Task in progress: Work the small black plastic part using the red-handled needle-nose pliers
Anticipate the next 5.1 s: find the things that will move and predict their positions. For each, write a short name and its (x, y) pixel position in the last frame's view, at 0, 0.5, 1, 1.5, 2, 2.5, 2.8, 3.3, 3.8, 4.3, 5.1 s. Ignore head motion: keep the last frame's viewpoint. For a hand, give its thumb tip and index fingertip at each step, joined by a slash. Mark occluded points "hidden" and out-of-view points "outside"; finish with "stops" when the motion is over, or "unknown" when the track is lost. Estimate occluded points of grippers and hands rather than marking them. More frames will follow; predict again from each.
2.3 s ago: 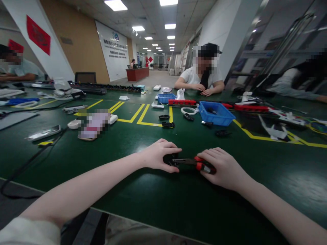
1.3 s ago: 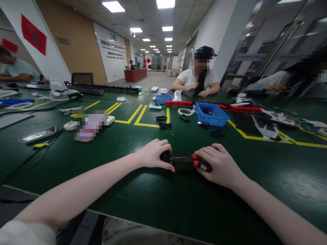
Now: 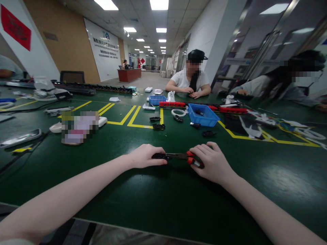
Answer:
red-handled needle-nose pliers: (189, 158) (190, 156) (190, 156) (183, 158) (188, 158) (186, 164) (188, 165) (188, 163) (188, 167) (188, 168) (184, 160)
small black plastic part: (160, 157) (161, 156) (162, 159) (163, 159) (159, 156) (145, 119) stops
small black plastic part: (209, 133) (209, 133) (209, 133) (209, 133) (209, 133) (209, 133) (209, 133) (209, 133) (205, 138) (201, 144) (162, 149)
left hand: (167, 162)/(165, 158) (166, 163)/(167, 153) (167, 166)/(164, 158) (167, 169)/(164, 158) (166, 164)/(159, 157) (148, 121)/(144, 120) (149, 121)/(146, 119) (170, 122)/(173, 120) (211, 141)/(217, 133) (196, 146)/(204, 144) (158, 151)/(166, 149)
right hand: (192, 161)/(189, 153) (193, 161)/(189, 153) (192, 160)/(189, 153) (186, 161)/(182, 152) (191, 161)/(186, 148) (191, 166)/(182, 152) (193, 167)/(183, 153) (193, 167)/(185, 155) (191, 173)/(184, 160) (188, 177)/(184, 161) (186, 165)/(182, 151)

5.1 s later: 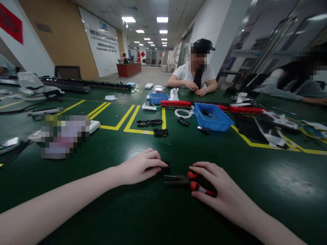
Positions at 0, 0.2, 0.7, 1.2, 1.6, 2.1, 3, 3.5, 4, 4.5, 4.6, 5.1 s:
red-handled needle-nose pliers: (193, 181) (195, 177) (196, 176) (195, 176) (195, 177) (195, 177) (195, 185) (193, 172) (191, 164) (201, 163) (201, 163) (202, 174)
small black plastic part: (165, 166) (159, 165) (161, 165) (159, 164) (160, 164) (161, 164) (160, 166) (160, 166) (159, 167) (158, 166) (159, 165) (162, 184)
left hand: (159, 169)/(169, 167) (158, 169)/(169, 156) (159, 170)/(162, 165) (159, 171)/(161, 167) (159, 166)/(159, 167) (158, 169)/(166, 166) (158, 172)/(161, 170) (158, 172)/(160, 170) (159, 174)/(160, 169) (162, 175)/(165, 156) (162, 176)/(163, 159) (169, 196)/(164, 182)
right hand: (195, 189)/(189, 168) (197, 187)/(194, 164) (199, 187)/(196, 164) (200, 190)/(198, 164) (211, 174)/(201, 168) (205, 194)/(199, 167) (198, 224)/(195, 175) (207, 194)/(206, 165) (204, 174)/(208, 155) (213, 171)/(217, 153) (213, 170)/(217, 154) (221, 173)/(217, 161)

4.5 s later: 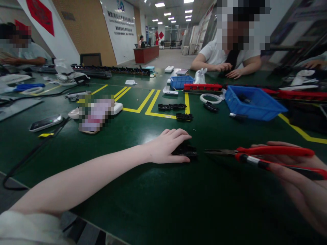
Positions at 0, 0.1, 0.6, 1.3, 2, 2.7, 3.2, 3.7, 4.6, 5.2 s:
red-handled needle-nose pliers: (241, 154) (241, 154) (245, 165) (245, 176) (246, 184) (242, 181) (243, 186) (242, 191) (242, 198) (246, 189)
small black plastic part: (185, 151) (185, 151) (190, 169) (189, 171) (190, 173) (190, 173) (189, 173) (189, 175) stops
left hand: (190, 161)/(193, 142) (190, 161)/(190, 145) (200, 181)/(193, 167) (202, 187)/(195, 167) (202, 188)/(198, 168) (197, 184)/(194, 168) (200, 192)/(192, 169) (200, 192)/(186, 171) (201, 194)/(185, 172) (200, 196)/(187, 172)
right hand: (261, 164)/(267, 144) (263, 162)/(266, 145) (282, 166)/(268, 153) (281, 173)/(261, 155) (298, 196)/(277, 164) (284, 185)/(270, 161) (287, 203)/(278, 167) (291, 212)/(283, 170) outside (304, 205)/(276, 165)

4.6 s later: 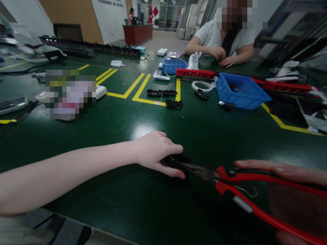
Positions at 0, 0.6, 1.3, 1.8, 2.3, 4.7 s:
red-handled needle-nose pliers: (222, 180) (227, 173) (225, 170) (227, 172) (225, 168) (226, 170)
left hand: (184, 178)/(171, 158) (183, 180)/(173, 158) (184, 182)/(175, 158) (183, 182)/(174, 159) (183, 182)/(174, 158) (180, 189)/(172, 162)
right hand: (284, 244)/(311, 190) (282, 185)/(259, 148) (277, 180)/(254, 144) (280, 185)/(261, 148) (276, 170)/(255, 146) (267, 172)/(252, 141)

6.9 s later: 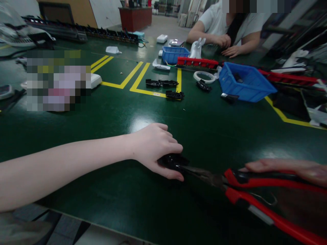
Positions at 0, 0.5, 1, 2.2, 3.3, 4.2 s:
red-handled needle-nose pliers: hidden hidden (249, 152) (264, 161) (245, 149) (243, 156)
small black plastic part: (173, 161) (174, 161) (178, 154) (177, 159) (177, 154) (181, 155)
left hand: (182, 178)/(167, 157) (182, 177)/(168, 157) (184, 174)/(186, 144) (189, 150)/(192, 152) (176, 163)/(185, 149) (190, 168)/(185, 148)

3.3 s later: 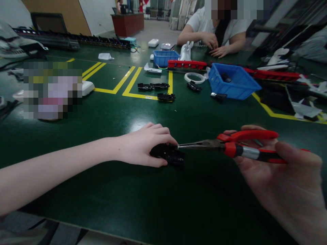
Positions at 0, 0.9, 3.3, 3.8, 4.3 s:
red-handled needle-nose pliers: (228, 145) (226, 151) (220, 156) (217, 157) (215, 156)
left hand: (167, 163)/(176, 149) (179, 167)/(175, 148) stops
right hand: (273, 134)/(249, 128) (268, 143)/(244, 129) (263, 150)/(246, 131) (259, 151)/(239, 132) (258, 151)/(238, 133)

